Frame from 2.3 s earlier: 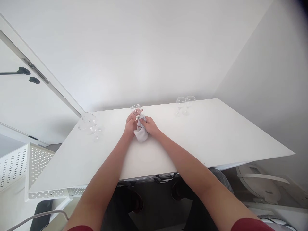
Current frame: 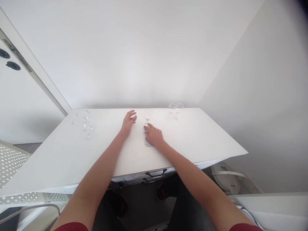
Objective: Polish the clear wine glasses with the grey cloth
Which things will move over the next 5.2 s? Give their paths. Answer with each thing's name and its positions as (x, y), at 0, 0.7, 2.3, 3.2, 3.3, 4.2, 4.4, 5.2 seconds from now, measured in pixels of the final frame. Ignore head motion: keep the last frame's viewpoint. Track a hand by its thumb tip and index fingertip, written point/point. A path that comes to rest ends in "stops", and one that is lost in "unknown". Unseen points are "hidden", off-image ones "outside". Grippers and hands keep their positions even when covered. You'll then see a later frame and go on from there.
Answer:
grey cloth: (148, 139) (183, 138) (165, 139) (103, 136) (117, 130) (148, 122) (144, 122) (140, 128)
clear wine glass: (148, 117) (181, 115) (179, 112) stops
clear wine glass: (81, 126) (81, 126) (81, 126) (89, 124) (104, 115) (127, 114) (131, 114) (132, 116)
left hand: (136, 116)/(135, 111) (138, 116)/(132, 124) (131, 113)/(129, 122) unknown
right hand: (148, 133)/(144, 128) (185, 131)/(180, 126) (165, 133)/(166, 132) (97, 125)/(94, 125) (112, 118)/(112, 117) (149, 116)/(151, 117) (145, 116)/(147, 115) (138, 124)/(135, 115)

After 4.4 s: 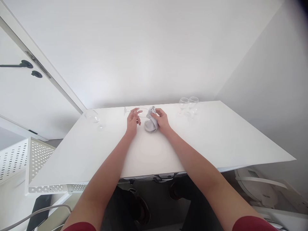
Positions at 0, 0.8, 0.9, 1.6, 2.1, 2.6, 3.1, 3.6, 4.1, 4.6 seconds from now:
grey cloth: (151, 121) (147, 127) (147, 126) (147, 125) (149, 125) stops
left hand: (137, 111)/(139, 110) (138, 111)/(142, 110) (139, 111)/(141, 109) (142, 114)/(141, 108) (142, 113)/(142, 109) (143, 114)/(143, 109) stops
right hand: (152, 114)/(154, 113) (144, 123)/(141, 114) (145, 123)/(141, 114) (147, 122)/(143, 113) (148, 122)/(143, 112) (149, 121)/(145, 110) (149, 121)/(144, 110) (149, 122)/(144, 110) (149, 122)/(145, 112) (151, 122)/(146, 112)

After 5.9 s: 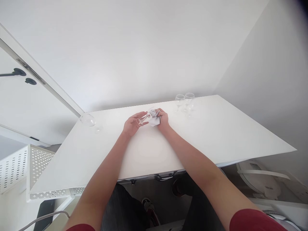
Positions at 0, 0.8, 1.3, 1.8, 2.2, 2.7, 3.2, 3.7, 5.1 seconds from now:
grey cloth: (154, 118) (157, 109) (147, 116) (146, 116) (145, 117) (147, 117) (150, 111) (149, 111) (149, 118)
clear wine glass: (148, 117) (139, 110) (139, 110) (137, 109) (137, 110) (136, 109) (139, 110) (147, 115) (147, 116)
left hand: (139, 118)/(144, 114) (141, 117)/(142, 111) (142, 117)/(141, 111) (141, 117)/(137, 109) (140, 115)/(136, 110) (141, 117)/(135, 110) (140, 115)/(140, 111) (145, 119)/(143, 122) (145, 119)/(143, 119)
right hand: (157, 116)/(158, 114) (158, 108)/(157, 107) (148, 112)/(147, 111) (149, 110)/(147, 111) (150, 109)/(147, 112) (152, 110)/(151, 108) (158, 106)/(155, 106) (155, 106)/(148, 107) (154, 106)/(144, 114)

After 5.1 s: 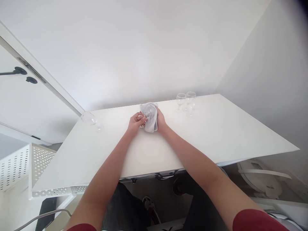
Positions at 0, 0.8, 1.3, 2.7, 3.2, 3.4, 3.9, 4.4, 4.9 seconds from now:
grey cloth: (150, 117) (144, 124) (144, 123) (146, 126) (146, 126) (145, 125) (144, 124) (152, 114) (148, 119)
clear wine glass: (148, 115) (136, 113) (134, 111) (135, 113) (135, 113) (135, 113) (137, 112) (133, 111) (135, 113)
left hand: (146, 118)/(144, 118) (138, 113)/(138, 108) (137, 113)/(137, 108) (137, 113)/(138, 108) (137, 113)/(137, 109) (137, 113)/(137, 108) (136, 112)/(138, 108) (137, 113)/(134, 107) (142, 117)/(135, 108)
right hand: (155, 105)/(145, 113) (140, 116)/(140, 119) (141, 117)/(142, 121) (141, 117)/(140, 123) (140, 117)/(141, 122) (140, 116)/(141, 121) (139, 117)/(141, 121) (155, 108)/(153, 109) (147, 114)/(148, 113)

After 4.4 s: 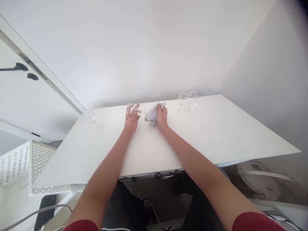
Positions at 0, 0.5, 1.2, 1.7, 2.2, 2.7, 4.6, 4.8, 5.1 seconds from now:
grey cloth: (154, 114) (149, 118) (150, 118) (154, 114) (160, 106) (150, 111) (147, 116) (150, 117) (142, 124)
left hand: (138, 112)/(135, 106) (143, 116)/(137, 107) (145, 117)/(138, 108) (144, 116)/(138, 108) (143, 115)/(137, 108) (145, 116)/(138, 108) (140, 113)/(133, 105) (137, 111)/(130, 105) (140, 113)/(134, 107)
right hand: (156, 108)/(155, 108) (148, 114)/(149, 113) (149, 112)/(151, 111) (157, 106)/(156, 109) (159, 106)/(158, 107) (154, 108)/(151, 109) (146, 111)/(147, 115) (147, 112)/(148, 116) (141, 127)/(138, 123)

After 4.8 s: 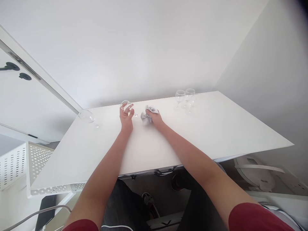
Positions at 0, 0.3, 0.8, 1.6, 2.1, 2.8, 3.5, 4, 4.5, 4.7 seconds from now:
grey cloth: (148, 116) (139, 122) (143, 125) (177, 122) (175, 121) (173, 130) (147, 115) (141, 119) (136, 125) (139, 121)
clear wine glass: (128, 108) (131, 109) (138, 110) (184, 109) stops
clear wine glass: (88, 117) (88, 117) (88, 117) (88, 117) (88, 117) (88, 121) (128, 118) (129, 120) (129, 123) (131, 122)
left hand: (134, 109)/(127, 103) (137, 111)/(131, 105) (141, 113)/(135, 105) (130, 110)/(136, 113) (127, 115)/(130, 124) (75, 126)/(83, 124) (128, 118)/(129, 116) (128, 119)/(129, 118) (124, 118)/(128, 121) (128, 120)/(130, 116)
right hand: (144, 111)/(146, 114) (139, 125)/(136, 121) (144, 128)/(141, 122) (176, 122)/(177, 121) (176, 122)/(178, 117) (172, 129)/(173, 123) (153, 110)/(152, 110) (137, 122)/(139, 117) (132, 128)/(131, 115) (139, 118)/(139, 112)

